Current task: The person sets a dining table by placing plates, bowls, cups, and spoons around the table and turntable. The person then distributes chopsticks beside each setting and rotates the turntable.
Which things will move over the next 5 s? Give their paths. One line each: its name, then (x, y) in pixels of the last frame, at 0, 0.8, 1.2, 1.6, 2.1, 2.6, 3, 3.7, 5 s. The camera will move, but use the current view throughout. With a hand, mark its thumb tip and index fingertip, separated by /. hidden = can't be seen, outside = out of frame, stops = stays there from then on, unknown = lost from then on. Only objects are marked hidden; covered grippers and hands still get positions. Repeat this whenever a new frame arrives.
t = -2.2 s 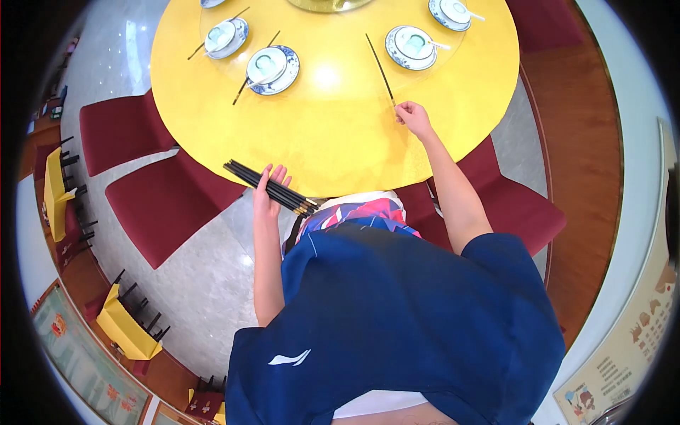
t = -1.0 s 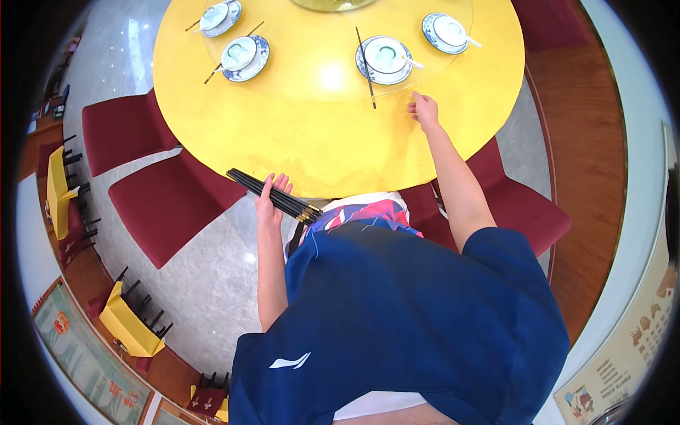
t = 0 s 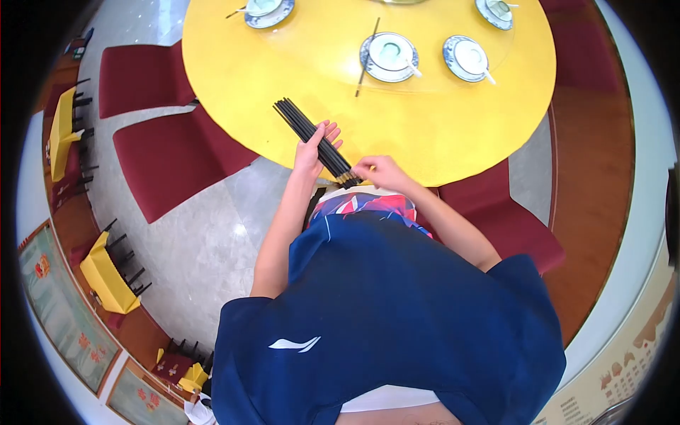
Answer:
bundle of black chopsticks: (316, 142) (311, 162) (315, 165) (319, 163) (344, 161) stops
glass turntable: (378, 13) (378, 13) (378, 13) (378, 13) (408, 20) stops
black chopstick: hidden (444, 72) (439, 69) (423, 72) stops
black chopstick: hidden hidden hidden hidden hidden hidden (389, 167) (455, 76) (425, 55)
left hand: (322, 126)/(328, 123) (302, 142)/(306, 137) (308, 145)/(312, 140) (315, 143)/(318, 138) (348, 150)/(350, 141) (353, 149)/(356, 137) (352, 147)/(354, 136) (341, 146)/(342, 137) (350, 150)/(354, 132)
right hand: (360, 166)/(360, 166) (439, 112)/(438, 114) (433, 100)/(432, 104) (442, 112)/(439, 115) (458, 94)/(454, 97) (398, 162)/(395, 169) (402, 182)/(399, 187) (444, 106)/(438, 111) (405, 181)/(404, 182)

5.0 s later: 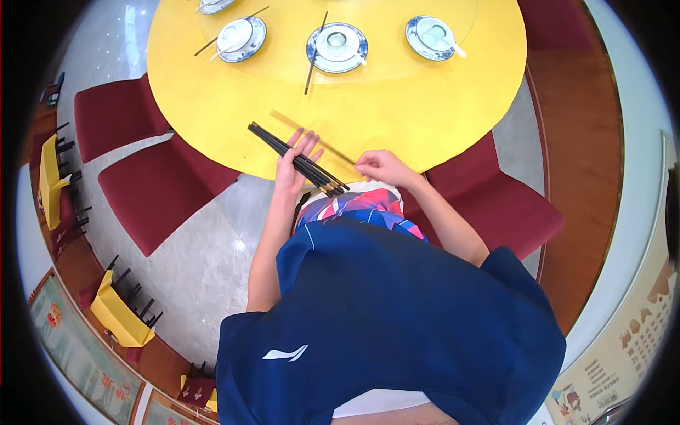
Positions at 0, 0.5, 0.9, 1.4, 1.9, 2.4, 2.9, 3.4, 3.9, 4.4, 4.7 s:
bundle of black chopsticks: (299, 159) (297, 162) (296, 162) (293, 163) (291, 158) (292, 158) (290, 157) (291, 165) (304, 168) (314, 169) (319, 171)
black chopstick: (313, 138) (418, 48) (402, 38) (291, 49) stops
black chopstick: hidden hidden hidden hidden hidden hidden hidden (379, 67) (453, 51) (423, 62) (417, 70)
left hand: (300, 149)/(303, 130) (297, 148)/(296, 135) (296, 147)/(295, 136) (294, 147)/(293, 136) (294, 144)/(297, 132) (293, 144)/(296, 130) (295, 142)/(298, 128) (289, 147)/(288, 135) (304, 154)/(302, 142) (316, 156)/(314, 145) (322, 158)/(320, 147)
right hand: (361, 168)/(361, 169) (418, 88)/(418, 91) (409, 75)/(410, 80) (445, 59)/(439, 62) (415, 58)/(414, 62) (339, 170)/(340, 172) (335, 185)/(338, 184) (402, 112)/(401, 111) (452, 76)/(454, 78) (424, 89)/(426, 88) (421, 95)/(424, 91)

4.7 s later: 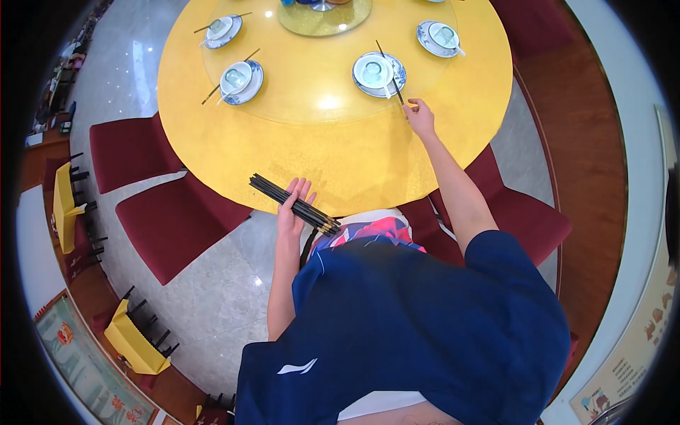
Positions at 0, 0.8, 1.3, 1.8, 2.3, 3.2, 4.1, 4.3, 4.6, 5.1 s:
glass turntable: (329, 33) (329, 33) (329, 33) (329, 33) (329, 33) (329, 33) (329, 33) (329, 33) (333, 50) (338, 52)
black chopstick: (391, 76) (290, 94) stops
black chopstick: hidden hidden (376, 150) (391, 102) (352, 100) stops
black chopstick: hidden hidden hidden hidden hidden (331, 153) (421, 67) (418, 70) stops
left hand: (296, 191)/(297, 179) (313, 188)/(316, 176) (306, 191)/(307, 180) unknown
right hand: (405, 106)/(410, 102) (346, 226)/(346, 226) (387, 170)/(388, 169) (398, 133)/(401, 134) (380, 150)/(382, 153) (375, 179)/(373, 179) (442, 89)/(443, 92) (440, 91)/(438, 93) (436, 90)/(435, 90) (435, 88)/(432, 89)

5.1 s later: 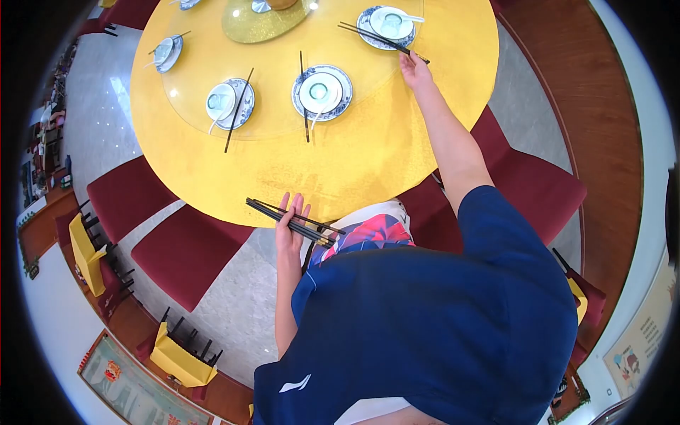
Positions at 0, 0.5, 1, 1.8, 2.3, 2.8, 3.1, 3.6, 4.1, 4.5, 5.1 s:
bundle of black chopsticks: (291, 221) (293, 222) (293, 221) (309, 216) (342, 209) (363, 220) (379, 227) (392, 225) (404, 224) (423, 216) (454, 208)
glass turntable: (287, 40) (287, 40) (284, 38) (387, 52) stops
black chopstick: (377, 38) (376, 41) (374, 127) stops
black chopstick: hidden hidden hidden hidden hidden (426, 173) (455, 138) (488, 118) (458, 131) (461, 143) (461, 143)
left hand: (292, 209)/(287, 194) (294, 209)/(290, 194) (293, 209)/(291, 195) (313, 204)/(311, 188) (343, 194)/(343, 180) (360, 206)/(363, 193) (378, 215)/(379, 201) unknown
right hand: (410, 52)/(408, 53) (404, 52)/(401, 53) (384, 72)/(384, 76) (344, 162)/(345, 166) (388, 221)/(389, 222) (434, 182)/(432, 182) (451, 160)/(449, 160) (475, 139)/(473, 138) (453, 145)/(451, 143) (460, 199)/(457, 200) (488, 199)/(485, 198)

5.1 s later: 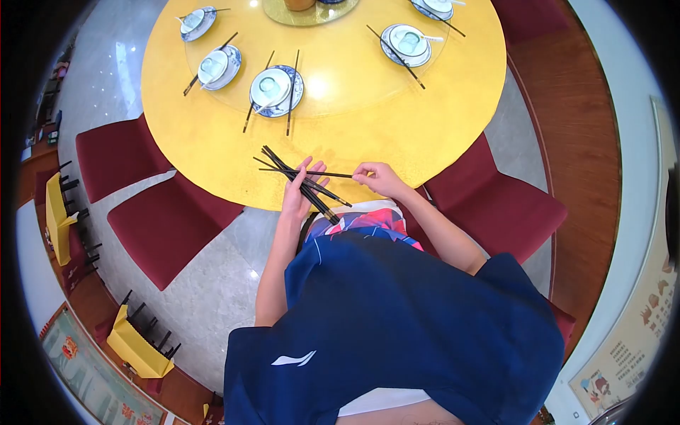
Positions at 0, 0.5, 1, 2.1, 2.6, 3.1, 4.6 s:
bundle of black chopsticks: (302, 184) (323, 187) (328, 190) (341, 191) hidden hidden (350, 192)
glass turntable: (314, 27) (314, 27) (314, 27) (314, 27) (362, 61) (363, 60) (373, 77)
black chopstick: (307, 172) (428, 77) (428, 74) (331, 108) stops
left hand: (302, 167)/(311, 159) (323, 172)/(324, 161) (329, 177)/(329, 167) (343, 180)/(342, 170) unknown
right hand: (356, 177)/(356, 178) (442, 97)/(440, 96) (440, 101)/(441, 102) (407, 128)/(410, 124) (405, 121)/(405, 114) (397, 126)/(395, 127) (395, 135)/(396, 136)

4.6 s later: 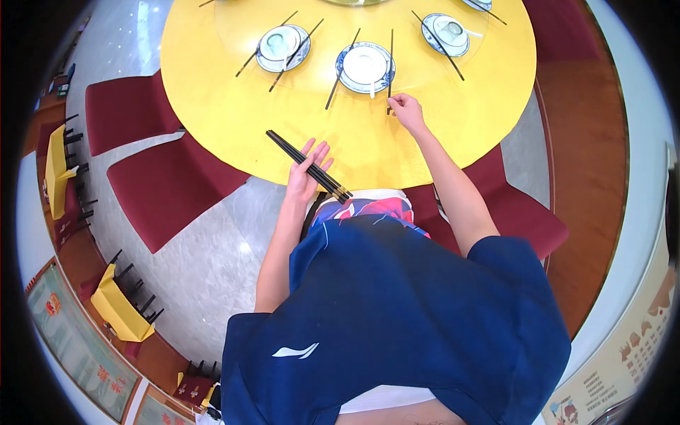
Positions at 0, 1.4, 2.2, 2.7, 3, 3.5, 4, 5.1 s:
bundle of black chopsticks: (309, 167) (331, 168) (338, 171) (339, 170) (340, 169) (351, 129) (372, 84) (369, 91)
glass turntable: (352, 13) (352, 13) (352, 13) (352, 13) (352, 13) (352, 13) (352, 13) (391, 36)
black chopstick: (439, 45) (439, 45) (439, 45) (439, 45) (439, 45) (439, 45) (391, 82) (385, 84)
black chopstick: (390, 70) (348, 81) stops
black chopstick: hidden (355, 134) (404, 80) (395, 79) (392, 80) (390, 82) stops
left hand: (312, 154)/(313, 139) (332, 154)/(335, 145) (339, 157)/(340, 148) unknown
right hand: (387, 99)/(388, 102) (384, 161)/(385, 163) (408, 118)/(404, 122) (399, 112)/(394, 116) (395, 111)/(390, 115) (390, 112)/(385, 119) (392, 115)/(387, 121) (446, 106)/(442, 107)

